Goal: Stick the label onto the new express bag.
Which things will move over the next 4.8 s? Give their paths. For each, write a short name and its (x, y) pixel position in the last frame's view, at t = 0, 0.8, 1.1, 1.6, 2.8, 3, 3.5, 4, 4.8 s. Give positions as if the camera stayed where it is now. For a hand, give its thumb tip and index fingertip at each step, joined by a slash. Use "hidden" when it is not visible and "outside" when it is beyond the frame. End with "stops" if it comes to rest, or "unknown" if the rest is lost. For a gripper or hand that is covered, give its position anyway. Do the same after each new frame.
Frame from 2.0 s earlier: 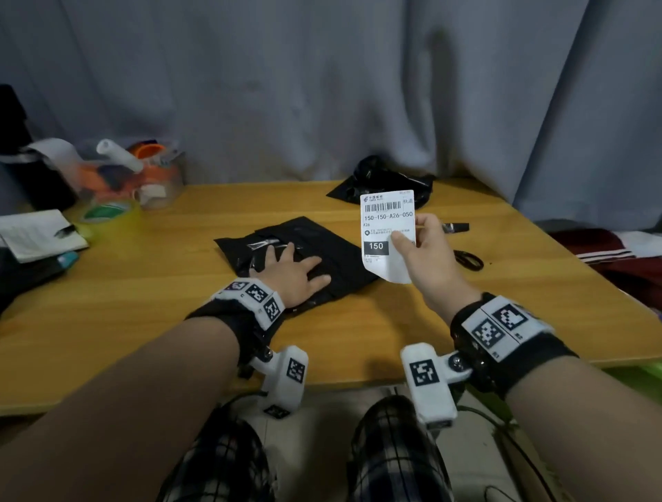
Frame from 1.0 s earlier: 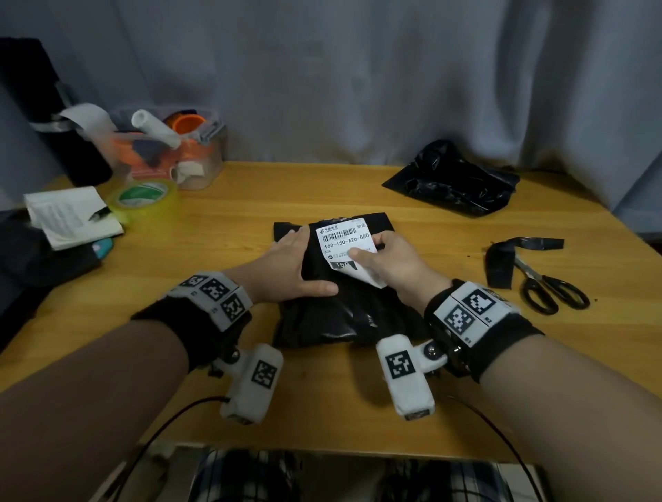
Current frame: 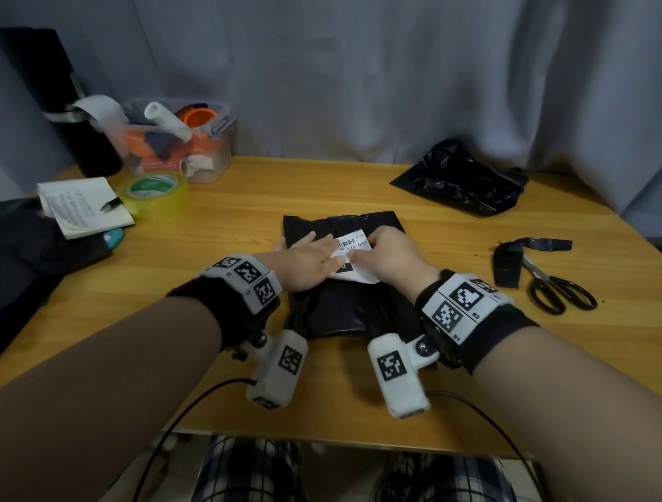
white shipping label: (352, 256) (350, 275) (344, 279) (346, 282) (344, 279) (346, 282) (348, 277) (342, 277) (343, 271)
left hand: (342, 257)/(337, 240) (347, 252)/(343, 235) (348, 289)/(343, 245) (338, 321)/(328, 245) (331, 307)/(309, 242) (354, 301)/(340, 249) (353, 274)/(328, 238) (342, 315)/(327, 252) (345, 319)/(324, 252)
right hand: (350, 249)/(364, 252) (337, 232)/(334, 229) (341, 275)/(342, 245) (352, 318)/(345, 252) (338, 292)/(341, 262) (343, 266)/(340, 246) (349, 259)/(354, 233) (351, 296)/(350, 256) (368, 285)/(372, 259)

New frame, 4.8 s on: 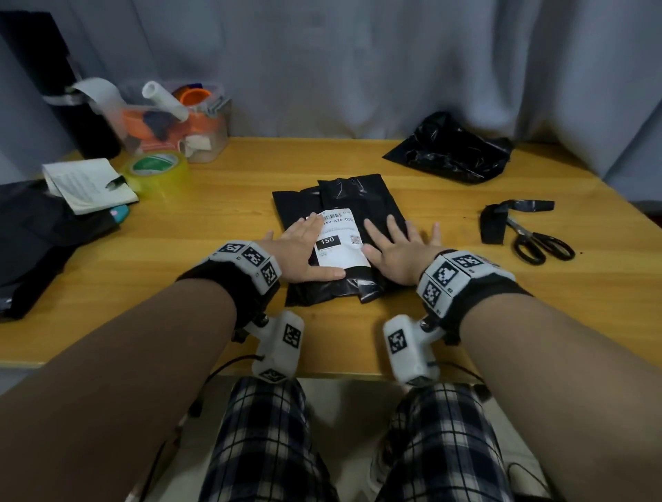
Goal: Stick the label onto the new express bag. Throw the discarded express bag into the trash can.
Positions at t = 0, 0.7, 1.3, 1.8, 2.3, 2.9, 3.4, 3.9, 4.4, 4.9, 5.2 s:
white shipping label: (339, 239) (340, 239) (324, 208) (314, 189) (305, 185) stops
flat black express bag: (341, 239) (346, 239) (334, 211) (329, 193) (313, 191) stops
crumpled black express bag: (450, 150) (450, 150) (450, 150) (450, 150) (450, 150) (450, 150) (450, 150) (446, 166) (442, 152) (429, 152) (418, 188)
black plastic strip: (504, 212) (504, 212) (504, 212) (504, 212) (502, 218) (494, 148) (439, 153) (403, 157) hidden hidden hidden
left hand: (342, 275)/(320, 217) (345, 264)/(329, 210) (316, 228)/(305, 174) (324, 165)/(316, 155) (442, 197)/(434, 192) (507, 159)/(478, 132) (456, 124)/(461, 123) (419, 127)/(417, 122) (442, 142)/(443, 137) (438, 148)/(436, 126) (420, 87)/(396, 57)
right hand: (362, 244)/(366, 222) (341, 230)/(338, 204) (326, 227)/(339, 181) (332, 174)/(339, 160) (492, 269)/(483, 220) (514, 137)/(536, 119) (454, 144)/(459, 129) (473, 148)/(482, 143) (466, 114)/(459, 136) (443, 148)/(441, 135) (452, 171)/(435, 170)

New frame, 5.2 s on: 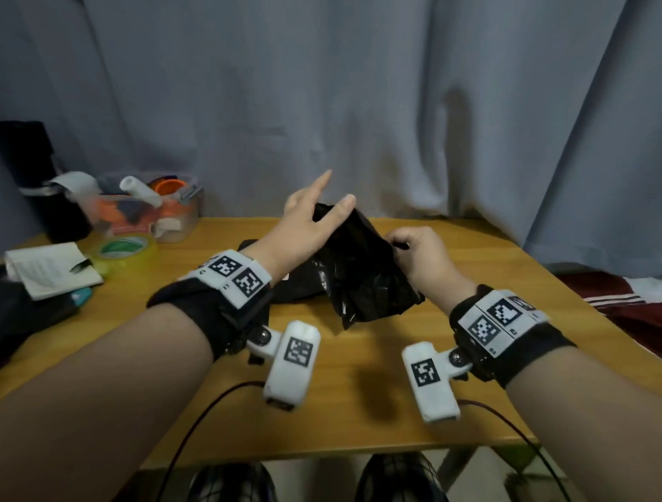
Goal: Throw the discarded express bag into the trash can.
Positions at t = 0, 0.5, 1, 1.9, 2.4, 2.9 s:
crumpled black express bag: (362, 267) (389, 258) (625, 399) outside outside outside
left hand: (351, 196)/(334, 172) (387, 250)/(383, 236) (623, 348)/(611, 365) outside outside outside
right hand: (389, 252)/(374, 252) (399, 222)/(386, 216) (606, 390)/(609, 353) outside outside outside

